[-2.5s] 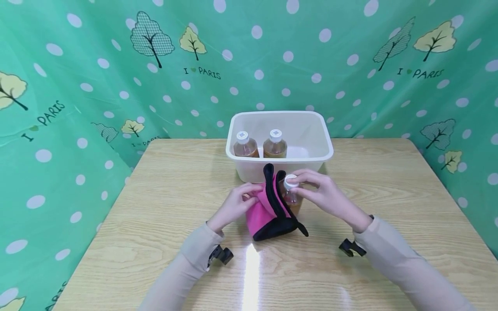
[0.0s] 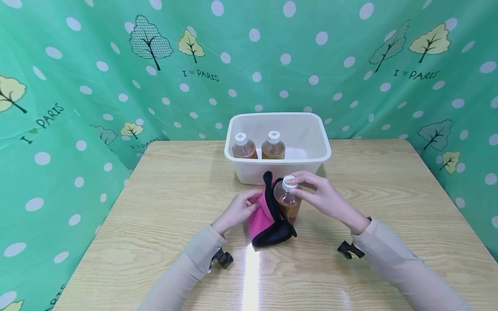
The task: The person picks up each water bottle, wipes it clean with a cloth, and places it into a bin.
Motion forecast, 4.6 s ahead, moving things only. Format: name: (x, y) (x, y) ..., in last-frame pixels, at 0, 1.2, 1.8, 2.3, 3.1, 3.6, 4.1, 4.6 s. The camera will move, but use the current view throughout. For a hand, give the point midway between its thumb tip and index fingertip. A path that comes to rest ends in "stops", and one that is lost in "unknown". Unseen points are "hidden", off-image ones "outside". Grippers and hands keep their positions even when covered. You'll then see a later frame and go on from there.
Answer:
tea bottle with white cap: hidden (289, 200) (288, 203) (289, 202) (303, 174) (308, 149) (311, 127) (310, 121)
pink cloth with black trim: (267, 217) (268, 215) (265, 222) (261, 221) (258, 221) stops
left hand: (260, 201) (259, 199) (259, 205) (254, 206) (250, 207) stops

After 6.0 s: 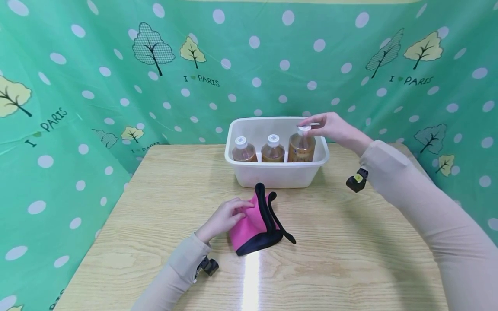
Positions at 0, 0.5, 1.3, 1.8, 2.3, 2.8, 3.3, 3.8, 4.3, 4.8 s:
pink cloth with black trim: (255, 225) (255, 225) (254, 225) (254, 225) (255, 225) (255, 225) (251, 224) (239, 224) (225, 224) (221, 226)
left hand: (247, 212) (247, 212) (246, 213) (246, 213) (246, 213) (247, 213) (244, 212) (233, 212) (221, 212) (219, 215)
right hand: (299, 130) (300, 135) (299, 141) (301, 141) (304, 137) (320, 133) (332, 156) (336, 180) (340, 192) (341, 196)

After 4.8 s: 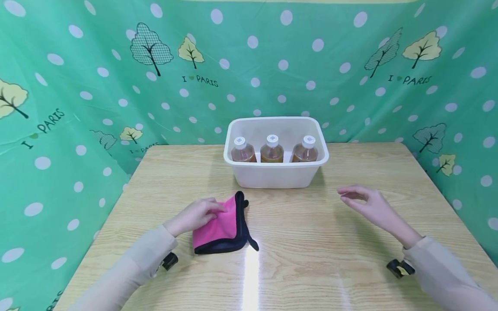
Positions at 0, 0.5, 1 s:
left hand: (218, 216) (221, 223) (221, 226)

